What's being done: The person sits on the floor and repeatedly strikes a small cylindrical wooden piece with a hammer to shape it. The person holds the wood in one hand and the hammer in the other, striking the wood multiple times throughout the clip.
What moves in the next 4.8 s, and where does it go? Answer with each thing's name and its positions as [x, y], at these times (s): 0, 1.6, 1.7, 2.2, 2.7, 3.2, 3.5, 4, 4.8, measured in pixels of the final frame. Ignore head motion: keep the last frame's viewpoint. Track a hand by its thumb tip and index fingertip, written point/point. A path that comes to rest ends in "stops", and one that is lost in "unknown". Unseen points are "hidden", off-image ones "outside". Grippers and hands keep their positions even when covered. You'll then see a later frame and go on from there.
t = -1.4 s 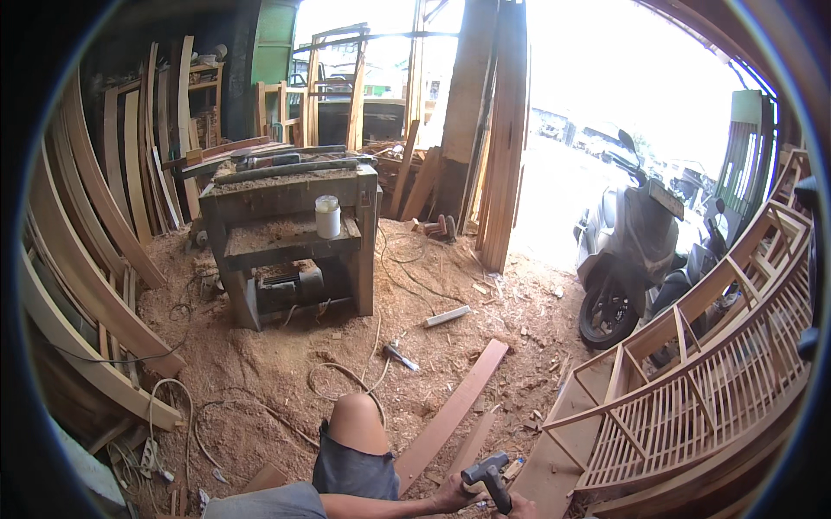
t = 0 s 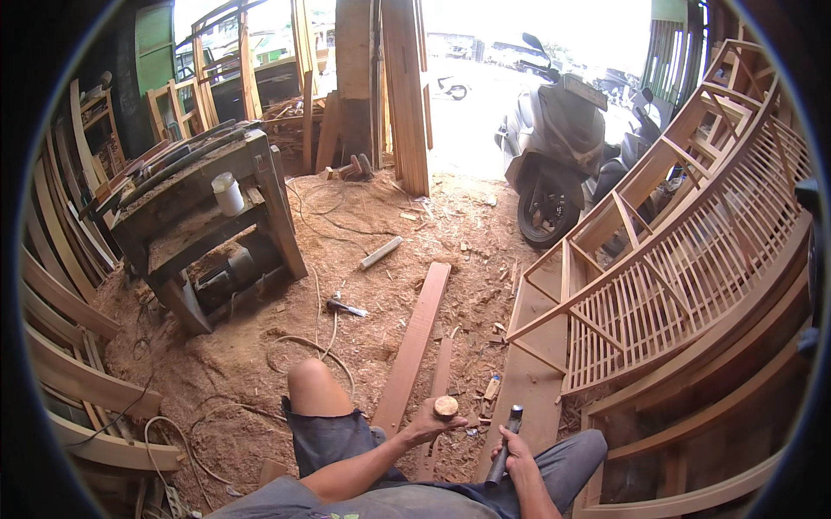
hammer with dark handle: [506, 441] [502, 438] [502, 438] [502, 438] [508, 438] [500, 424] [506, 425] [503, 432] [505, 434]
left hand: [465, 423]/[455, 419] [209, 202]/[221, 192] [195, 158]/[211, 152] [428, 93]/[460, 114] [409, 402]/[426, 357] [432, 419]/[432, 387] [374, 225]/[356, 201] [327, 111]/[295, 101] [324, 107]/[288, 96]
right hand: [499, 425]/[503, 438] [498, 419]/[498, 428] [498, 418]/[498, 428] [496, 419]/[499, 428] [504, 417]/[505, 431] [491, 421]/[489, 423] [496, 441]/[487, 420] [501, 437]/[491, 421] [497, 417]/[496, 424]

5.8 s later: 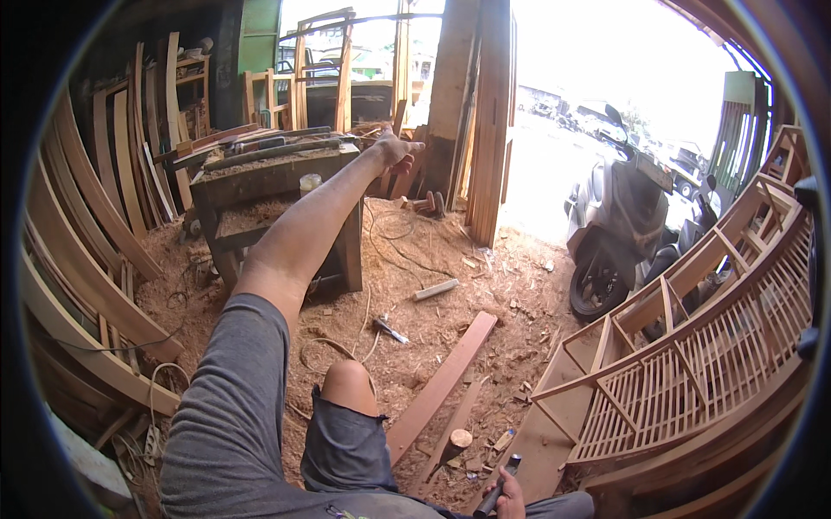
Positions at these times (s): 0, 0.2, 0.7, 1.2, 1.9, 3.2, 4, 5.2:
hammer with dark handle: [501, 483] [501, 483] [499, 484] [496, 486] [497, 480] [492, 475] [496, 475] [570, 425]
left hand: [422, 146]/[387, 131] [422, 144]/[393, 132] [450, 221]/[444, 200] [440, 472]/[456, 442] [469, 463]/[462, 454] [468, 461]/[462, 452] [559, 207]/[552, 173] [467, 466]/[462, 456]
right hand: [500, 467]/[496, 473] [499, 467]/[496, 474] [500, 467]/[498, 474] [496, 468]/[493, 476] [495, 465]/[491, 474] [486, 462]/[484, 477] [491, 462]/[487, 475] [527, 443]/[530, 450]

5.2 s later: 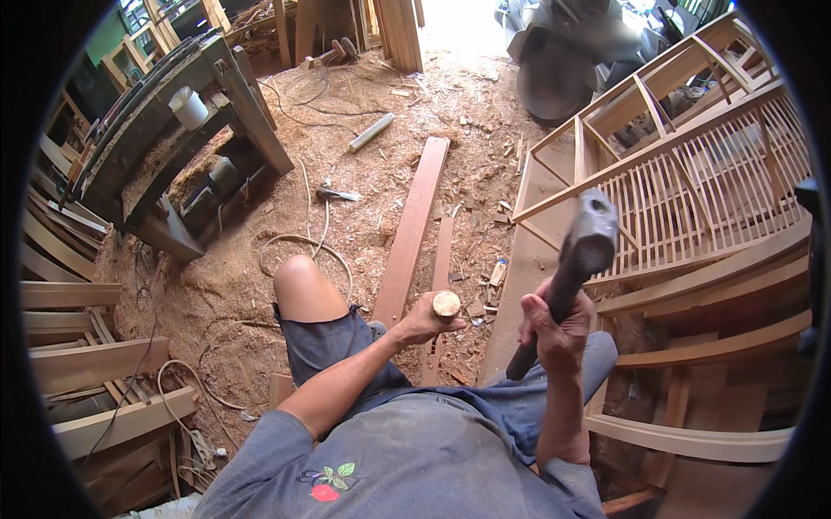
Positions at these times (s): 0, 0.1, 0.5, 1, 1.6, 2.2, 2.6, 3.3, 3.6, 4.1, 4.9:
hammer with dark handle: [575, 266] [606, 276] [503, 312] [515, 335] [508, 335] [501, 331] stops
chisel with round wooden handle: [445, 309] [447, 310] [443, 307] [433, 341] [418, 314] [410, 329] [409, 327] [408, 318] [408, 317] [403, 321] [406, 234]
left hand: [466, 326]/[456, 316] [466, 325]/[458, 315] [464, 321]/[456, 312] [456, 355]/[449, 343] [455, 322]/[445, 315] [448, 347]/[441, 332] [447, 347]/[441, 334] [442, 338]/[438, 325] [443, 338]/[439, 325] [441, 335]/[434, 320] [420, 240]/[422, 219]
right hand: [526, 298]/[533, 306] [529, 300]/[538, 301] [485, 330]/[492, 332] [501, 329]/[506, 336] [494, 326]/[498, 334] [489, 316]/[493, 325] [488, 314]/[485, 319] [488, 313]/[489, 320] [488, 312]/[488, 319] [486, 312]/[487, 319] [487, 318]/[490, 326]

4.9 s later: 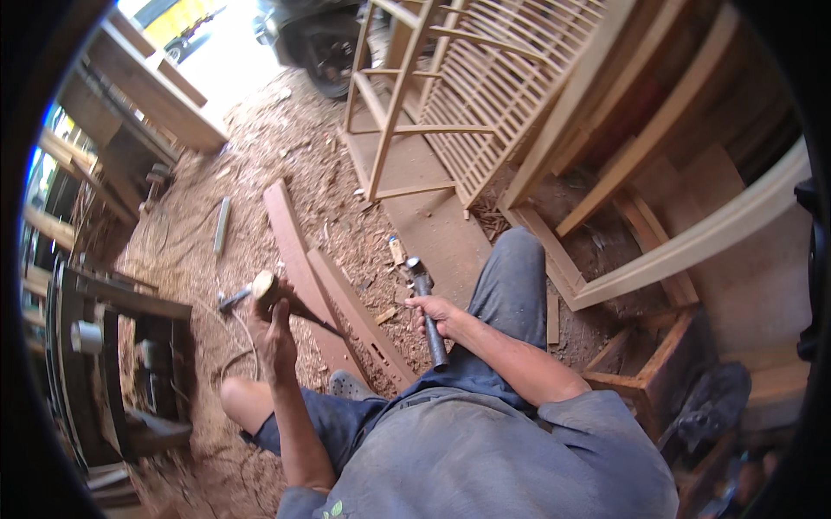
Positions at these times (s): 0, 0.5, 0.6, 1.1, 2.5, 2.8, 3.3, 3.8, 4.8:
hammer with dark handle: [426, 305] [434, 304] [434, 305] [435, 304] [364, 337] [368, 290] hidden hidden [435, 309]
chisel with round wooden handle: [280, 298] [290, 318] [295, 316] [321, 318] [372, 340] [378, 336] [375, 336] [370, 333] [367, 342]
left hand: [282, 301]/[272, 283] [300, 299]/[294, 301] [309, 300]/[303, 302] [337, 303]/[330, 309] [397, 330]/[380, 318] [392, 330]/[379, 325] [392, 334]/[379, 326] [384, 328]/[370, 323] [389, 338]/[375, 336]
right hand: [405, 301]/[414, 305] [413, 295]/[428, 302] [413, 295]/[428, 302] [414, 296]/[427, 302] [393, 341]/[392, 333] [368, 339]/[368, 330] [355, 338]/[358, 328] [358, 304]/[366, 303] [415, 298]/[421, 303]

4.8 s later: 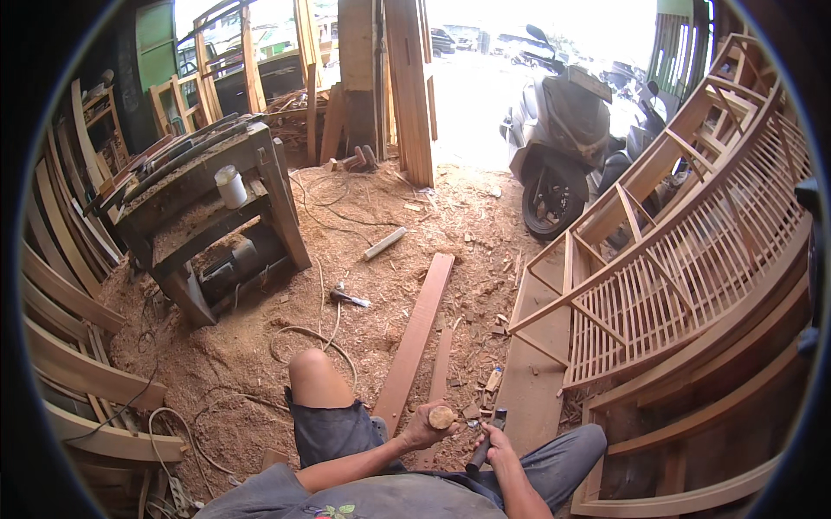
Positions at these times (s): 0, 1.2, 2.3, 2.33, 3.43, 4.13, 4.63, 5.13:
chisel with round wooden handle: [440, 420] [435, 370] [451, 364] [448, 359] [417, 370] [395, 331] [419, 392] [427, 399]
left hand: [458, 430]/[450, 421] [456, 371]/[447, 372] [469, 372]/[460, 366] [468, 367]/[459, 361] [438, 370]/[429, 367] [419, 319]/[409, 314] [439, 389]/[433, 389] [447, 398]/[438, 395]

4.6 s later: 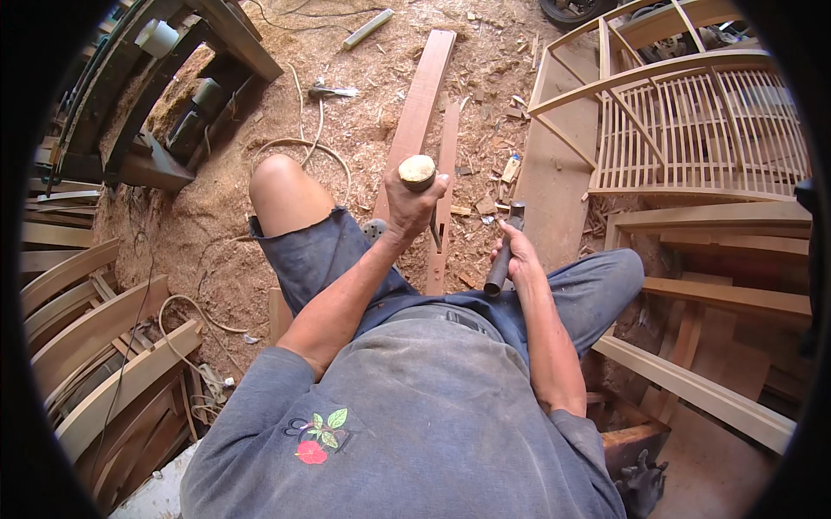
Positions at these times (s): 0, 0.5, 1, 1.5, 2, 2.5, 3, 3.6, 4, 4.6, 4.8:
hammer with dark handle: [506, 244] [507, 244] [513, 225] [509, 229] [514, 219] [462, 229] [611, 257] [520, 242] [519, 241] [511, 242] [507, 238]
chisel with round wooden handle: [419, 183] [431, 192] [442, 184] [417, 189] [440, 200] [434, 245] [460, 230] [447, 234] [438, 124] [432, 176] [459, 204]
left hand: [445, 177]/[437, 178] [457, 190]/[445, 185] [458, 199]/[448, 170] [442, 184]/[432, 185] [471, 203]/[450, 188] [476, 243]/[467, 222] [484, 244]/[467, 223] [480, 240]/[465, 224] [464, 139]/[453, 113] [457, 181]/[446, 170] [479, 208]/[465, 192]
right hand: [501, 216]/[502, 229] [499, 216]/[501, 226] [501, 212]/[504, 226] [498, 212]/[499, 227] [498, 210]/[502, 223] [502, 259]/[511, 249] [530, 241]/[540, 234] [503, 240]/[510, 246] [504, 233]/[510, 237] [499, 234]/[497, 241] [493, 233]/[494, 238]

